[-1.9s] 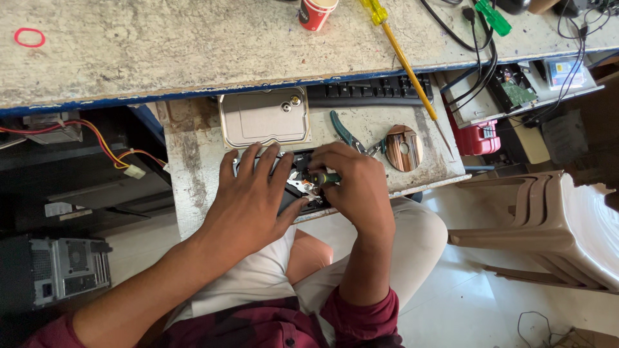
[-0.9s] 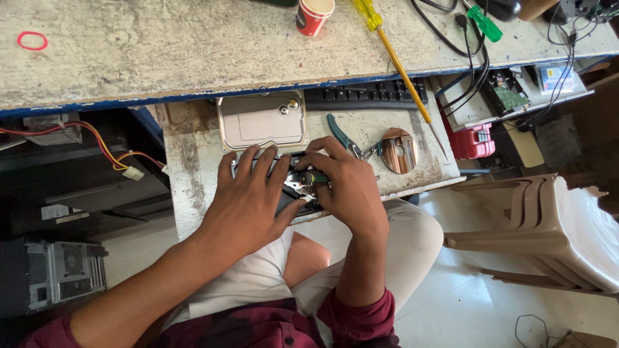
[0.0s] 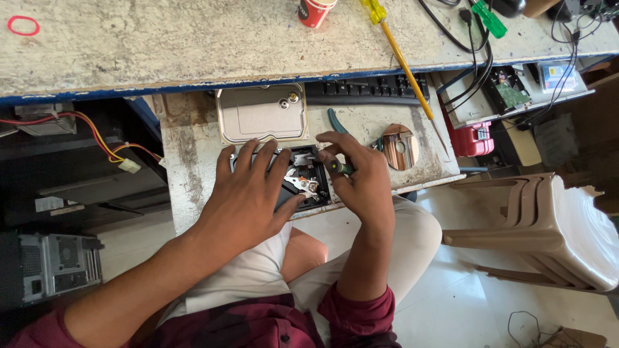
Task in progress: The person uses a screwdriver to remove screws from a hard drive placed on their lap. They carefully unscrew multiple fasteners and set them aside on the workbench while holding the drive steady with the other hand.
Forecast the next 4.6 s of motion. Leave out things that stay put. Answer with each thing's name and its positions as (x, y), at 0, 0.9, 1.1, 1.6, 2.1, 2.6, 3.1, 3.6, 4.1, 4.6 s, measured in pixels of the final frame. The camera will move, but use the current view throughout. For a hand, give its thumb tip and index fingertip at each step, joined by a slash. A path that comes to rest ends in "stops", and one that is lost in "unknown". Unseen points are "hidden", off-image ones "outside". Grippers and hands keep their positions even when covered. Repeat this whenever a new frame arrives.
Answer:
dark green precision screwdriver: (339, 168) (314, 164) (320, 165) (323, 162) (345, 167) (338, 177) (341, 171) (328, 169) stops
left hand: (296, 201)/(282, 152) (295, 203)/(282, 153) (295, 202)/(280, 153) (295, 203)/(282, 152) (306, 219)/(313, 171) (304, 210)/(296, 166) (303, 206)/(296, 160) (300, 202)/(281, 150) stops
right hand: (327, 159)/(322, 140) (314, 168)/(298, 145) (318, 166)/(305, 149) (304, 159)/(307, 151) (319, 150)/(324, 146) (311, 164)/(314, 145) (317, 156)/(318, 146) (333, 174)/(313, 149) (331, 175)/(314, 153) (332, 176)/(314, 155)

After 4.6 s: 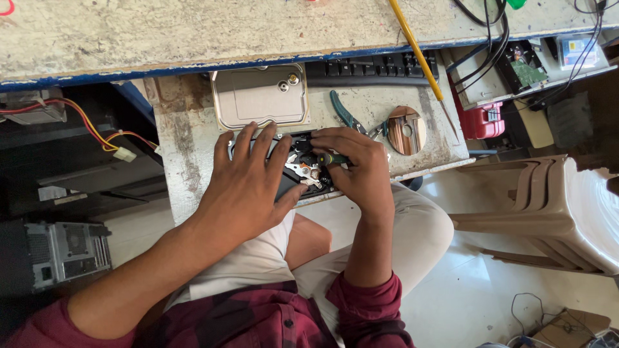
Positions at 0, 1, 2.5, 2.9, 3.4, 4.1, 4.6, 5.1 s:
dark green precision screwdriver: (333, 159) (329, 159) (321, 155) (323, 155) (320, 156) (325, 166) (324, 172) (323, 172)
left hand: (302, 190)/(284, 137) (301, 191)/(285, 136) (301, 190)/(284, 136) (301, 191)/(285, 138) (302, 191)/(284, 139) (302, 190)/(284, 137) (304, 201)/(285, 139) (302, 203)/(293, 143)
right hand: (335, 164)/(316, 141) (330, 163)/(315, 145) (320, 164)/(307, 143) (320, 162)/(311, 145) (318, 166)/(306, 141) (319, 162)/(307, 146) (315, 160)/(301, 145) (326, 165)/(304, 146)

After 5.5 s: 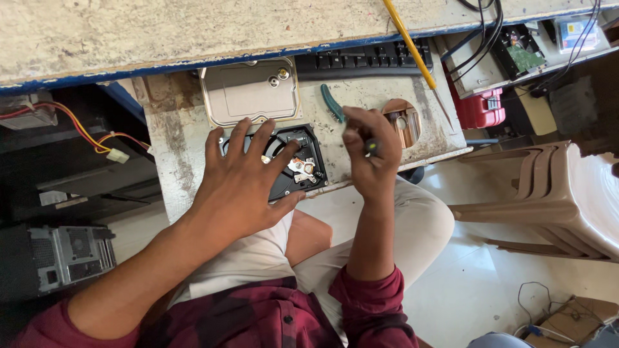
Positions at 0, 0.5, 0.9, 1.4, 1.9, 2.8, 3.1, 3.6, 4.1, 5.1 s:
dark green precision screwdriver: (370, 148) (423, 124) (445, 125) (429, 125) (447, 137) (392, 130) (413, 136) (398, 135) (387, 136) (419, 138)
right hand: (347, 128)/(348, 112) (404, 121)/(416, 103) (429, 118)/(455, 105) (410, 131)/(405, 128) (420, 136)/(418, 130) (369, 137)/(437, 103) (386, 142)/(464, 111) (376, 148)/(438, 110) (362, 147)/(425, 112) (399, 145)/(465, 114)

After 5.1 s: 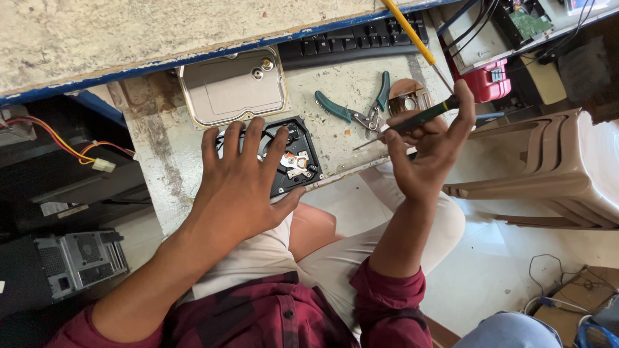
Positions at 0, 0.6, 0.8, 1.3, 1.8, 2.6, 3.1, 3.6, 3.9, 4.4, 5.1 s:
dark green precision screwdriver: (415, 121) (400, 125) (404, 123) (383, 121) (410, 120) (402, 124) (389, 126) (395, 115) (409, 117) (384, 123) (396, 123)
right hand: (394, 130)/(462, 91) (377, 138)/(436, 92) (383, 135)/(445, 91) (357, 135)/(420, 92) (382, 129)/(454, 94) (377, 134)/(442, 93) (365, 140)/(424, 94) (371, 124)/(440, 92) (383, 124)/(455, 92) (364, 134)/(425, 92) (373, 137)/(430, 92)

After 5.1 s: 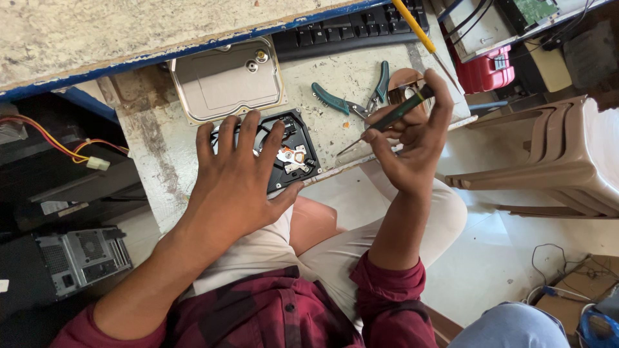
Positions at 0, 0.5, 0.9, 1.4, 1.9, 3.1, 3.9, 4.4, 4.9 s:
dark green precision screwdriver: (396, 114) (395, 113) (395, 114) (390, 114) (394, 114) (336, 140) (327, 140) (319, 103) (298, 98)
right hand: (372, 129)/(432, 80) (367, 126)/(432, 80) (369, 128)/(431, 82) (362, 128)/(426, 82) (370, 123)/(434, 84) (345, 146)/(333, 135) (334, 151)/(325, 132) (308, 121)/(314, 98) (291, 117)/(292, 90)

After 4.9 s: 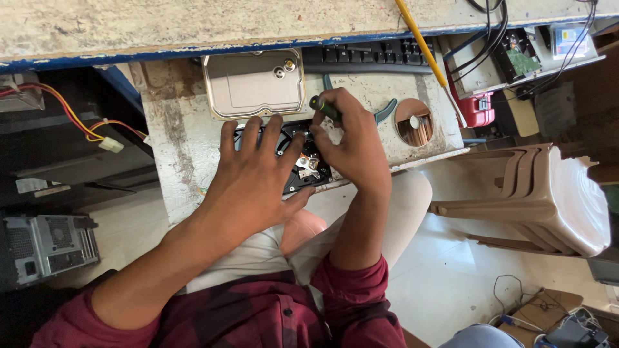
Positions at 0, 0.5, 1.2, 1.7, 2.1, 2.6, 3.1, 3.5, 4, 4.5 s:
dark green precision screwdriver: (327, 109) (443, 129) (388, 102) (434, 104) (396, 101) (362, 108) (371, 113) (354, 111) (383, 127) (304, 138)
right hand: (316, 125)/(323, 101) (445, 115)/(451, 101) (378, 127)/(386, 122) (413, 111)/(415, 110) (364, 114)/(420, 89) (332, 120)/(382, 91) (341, 123)/(385, 95) (329, 125)/(363, 100) (361, 140)/(366, 127) (320, 151)/(318, 136)

